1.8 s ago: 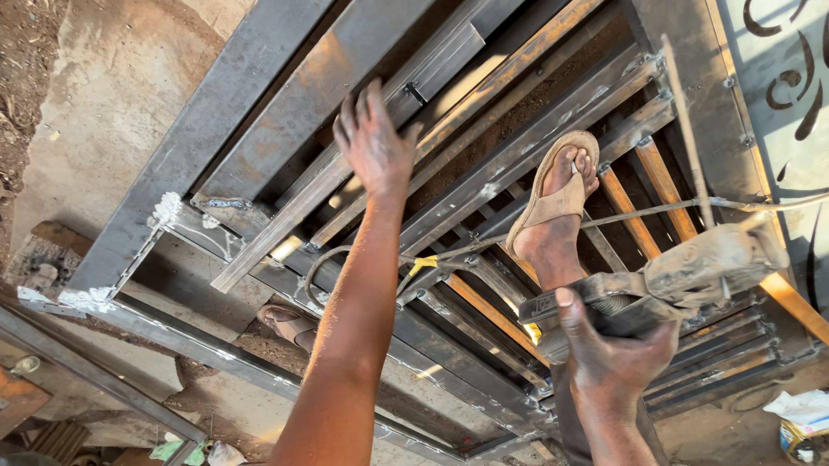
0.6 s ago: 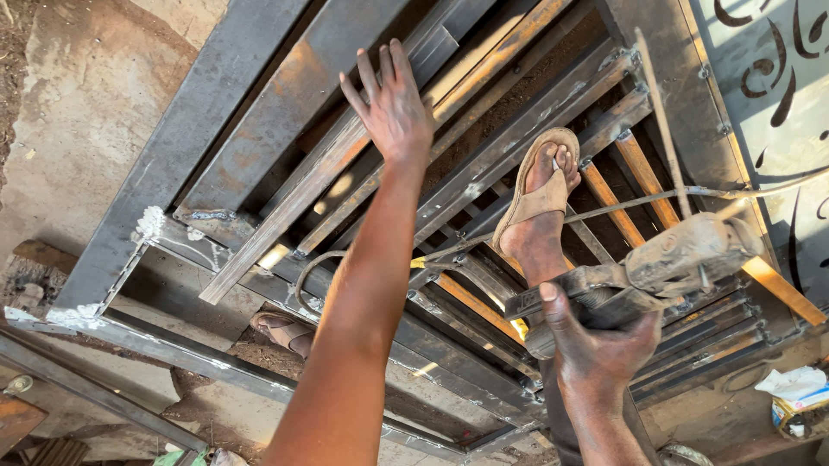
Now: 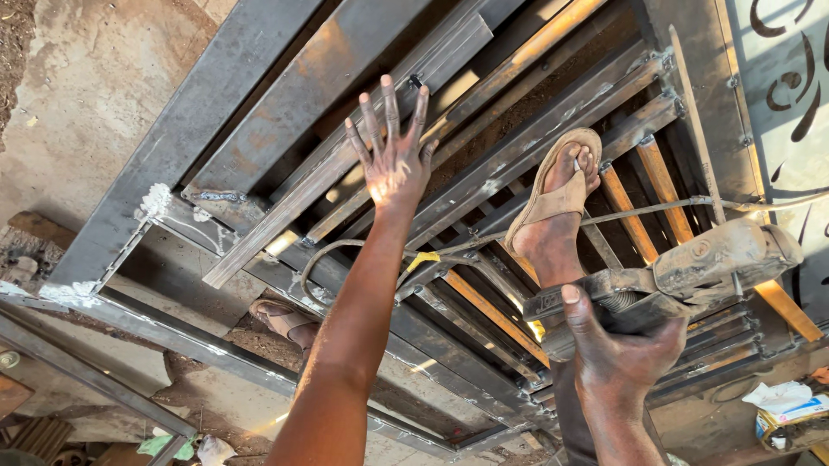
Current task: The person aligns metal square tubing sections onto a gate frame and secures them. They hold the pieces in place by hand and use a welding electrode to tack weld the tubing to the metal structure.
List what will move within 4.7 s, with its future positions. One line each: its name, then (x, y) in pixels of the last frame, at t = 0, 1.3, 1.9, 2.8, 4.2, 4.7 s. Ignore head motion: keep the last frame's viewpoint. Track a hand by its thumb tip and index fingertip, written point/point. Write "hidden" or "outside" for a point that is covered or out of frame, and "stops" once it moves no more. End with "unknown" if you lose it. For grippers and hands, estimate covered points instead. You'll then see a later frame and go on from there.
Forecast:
short square steel tube: (455, 53) (486, 81) (441, 65) (442, 66) (445, 66) (452, 55)
welding electrode holder with rod: (661, 287) (696, 289) (694, 284) (692, 281) (684, 284) (684, 286)
left hand: (435, 146)/(421, 90) (481, 90)/(498, 51) (448, 61)/(452, 21) (433, 62)/(435, 35) (431, 56)/(436, 41) (431, 117)/(376, 52)
right hand: (576, 295)/(642, 274) (604, 290)/(674, 268) (603, 291)/(672, 267) (600, 291)/(668, 269) (593, 293)/(652, 277) (594, 296)/(651, 279)

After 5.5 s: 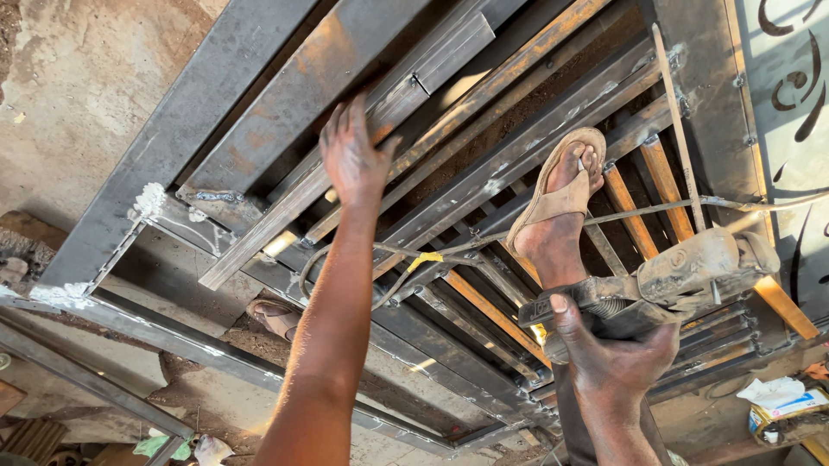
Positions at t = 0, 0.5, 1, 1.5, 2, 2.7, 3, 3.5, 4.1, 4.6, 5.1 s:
long square steel tube: (310, 185) (307, 185) (309, 183) (311, 183) (309, 181) (313, 180) (313, 179) (313, 180) (319, 180) (325, 172) (325, 172)
short square steel tube: (453, 52) (453, 52) (453, 52) (453, 52) (447, 52) (447, 50) (446, 50) (445, 50) (445, 52) (436, 50) (425, 59)
left hand: (396, 139)/(356, 95) (430, 103)/(404, 65) (430, 99)/(405, 68) (427, 103)/(398, 66) (428, 102)/(386, 37) (423, 96)/(391, 37) (422, 98)/(390, 37) (417, 97)/(396, 32) (424, 96)/(397, 33) (456, 65)/outside (454, 52)/outside
right hand: (564, 304)/(632, 272) (563, 300)/(625, 275) (563, 300)/(623, 278) (564, 301)/(622, 281) (564, 298)/(619, 282) (565, 298)/(625, 279) (566, 299)/(624, 281) (568, 299)/(626, 280) (568, 298)/(629, 278) (569, 304)/(626, 283) (565, 300)/(617, 289)

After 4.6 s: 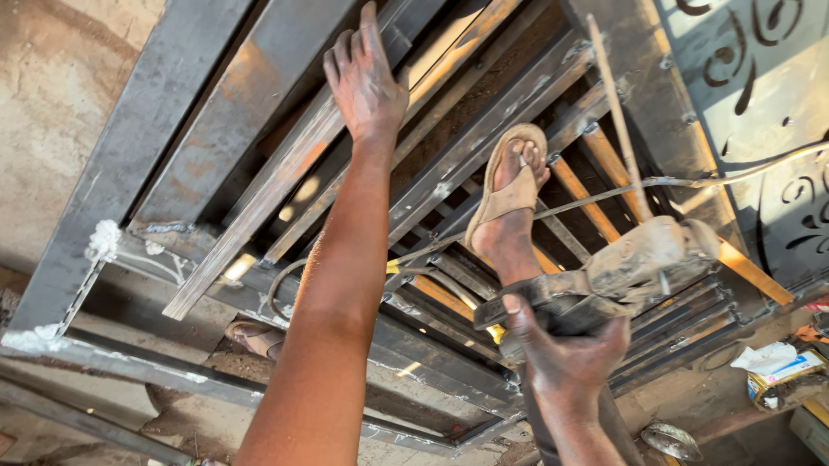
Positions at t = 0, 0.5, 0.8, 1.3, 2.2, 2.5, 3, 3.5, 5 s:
left hand: (403, 71)/(360, 4) (399, 58)/outside (396, 60)/(360, 1) (400, 71)/(346, 0) (366, 111)/(330, 85) stops
right hand: (518, 310)/(577, 281) (515, 306)/(568, 289) (513, 305)/(567, 289) (517, 307)/(580, 279) (513, 297)/(567, 275) stops

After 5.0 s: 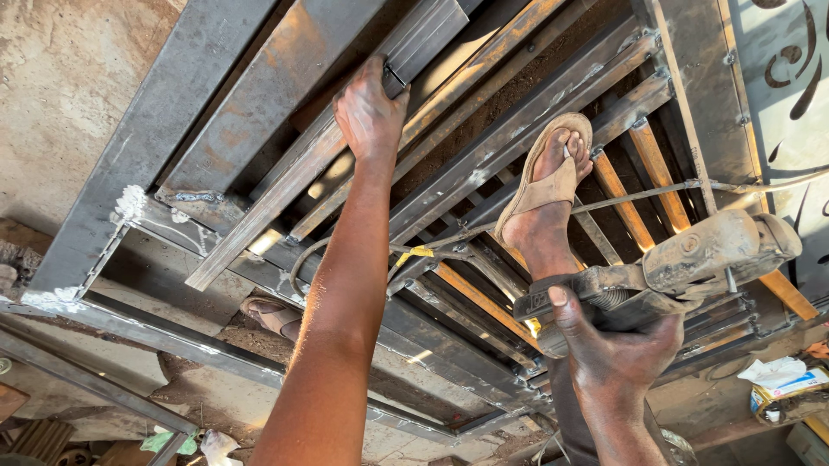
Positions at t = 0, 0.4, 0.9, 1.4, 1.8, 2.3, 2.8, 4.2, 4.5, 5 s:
welding electrode holder with rod: (654, 278) (654, 277) (654, 275) (648, 273) (648, 274) (617, 276) (490, 279) (452, 244) stops
left hand: (404, 93)/(374, 60) (403, 97)/(373, 69) (402, 98)/(375, 71) (405, 97)/(376, 67) (406, 99)/(375, 66) (362, 132)/(326, 99) (311, 165)/(303, 154) (307, 176)/(300, 176) (312, 181)/(300, 174) (314, 179)/(300, 175)
right hand: (561, 294)/(621, 275) (559, 294)/(624, 269) (559, 293)/(620, 272) (557, 294)/(622, 269) (556, 295)/(622, 267) (534, 299)/(598, 262) (449, 306)/(489, 268) (419, 272)/(463, 237) stops

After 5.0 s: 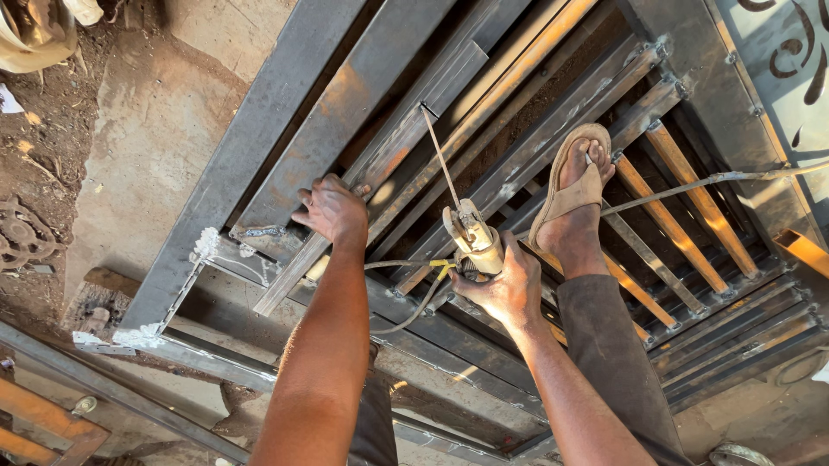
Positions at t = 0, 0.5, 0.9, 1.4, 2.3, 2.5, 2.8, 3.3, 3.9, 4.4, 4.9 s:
long square steel tube: (341, 211) (340, 212) (340, 212) (341, 212) (343, 211) (343, 210) (344, 210) (343, 207) (365, 215) (351, 215) (349, 222)
welding electrode holder with rod: (477, 243) (477, 243) (478, 240) (480, 238) (487, 235) (496, 229) (539, 224) (490, 243) (685, 129) outside outside
left hand: (350, 201)/(338, 199) (354, 201)/(339, 198) (347, 201)/(339, 199) (348, 203)/(339, 198) (350, 203)/(342, 195) (349, 202)/(341, 194) (351, 201)/(343, 192) (363, 194)/(333, 174) (371, 201)/(309, 154) (375, 194)/(300, 152) (380, 193)/(307, 159)
right hand: (451, 272)/(486, 234) (451, 270)/(488, 232) (453, 270)/(489, 230) (452, 271)/(481, 235) (458, 265)/(484, 227) (458, 264)/(485, 229) (510, 238)/(529, 220) (452, 298)/(481, 243) (506, 156)/(515, 111) outside (668, 37)/outside

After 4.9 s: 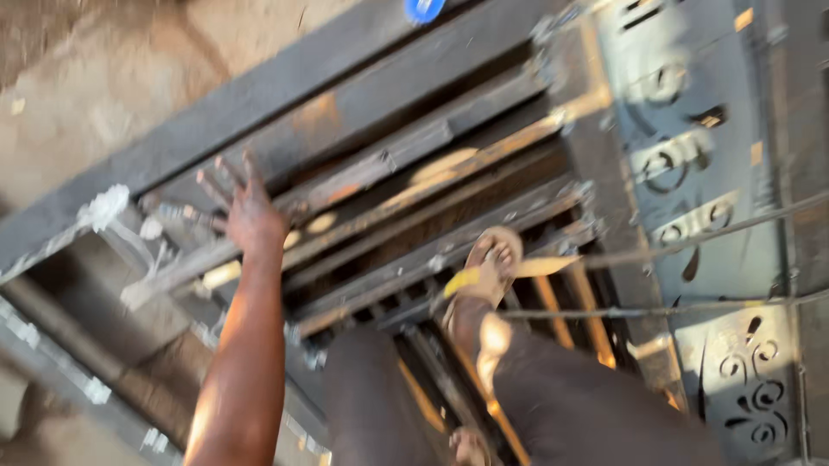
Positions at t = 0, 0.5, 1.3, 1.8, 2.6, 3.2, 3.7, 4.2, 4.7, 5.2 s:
long square steel tube: (263, 229) (256, 225) (262, 212) (262, 214) (263, 220) (254, 225) stops
short square steel tube: (420, 145) (420, 145) (420, 145) (420, 145) (420, 145) (443, 124) (433, 133) (424, 141) stops
welding electrode holder with rod: (646, 20) outside hidden hidden hidden hidden hidden hidden hidden hidden
left hand: (306, 212)/(245, 151) (304, 202)/(251, 170) (308, 198)/(254, 166) (292, 200)/(243, 173) (306, 202)/(253, 171) (304, 206)/(280, 183) (324, 213)/(305, 180) stops
right hand: (581, 168)/(635, 128) (553, 0)/outside unknown

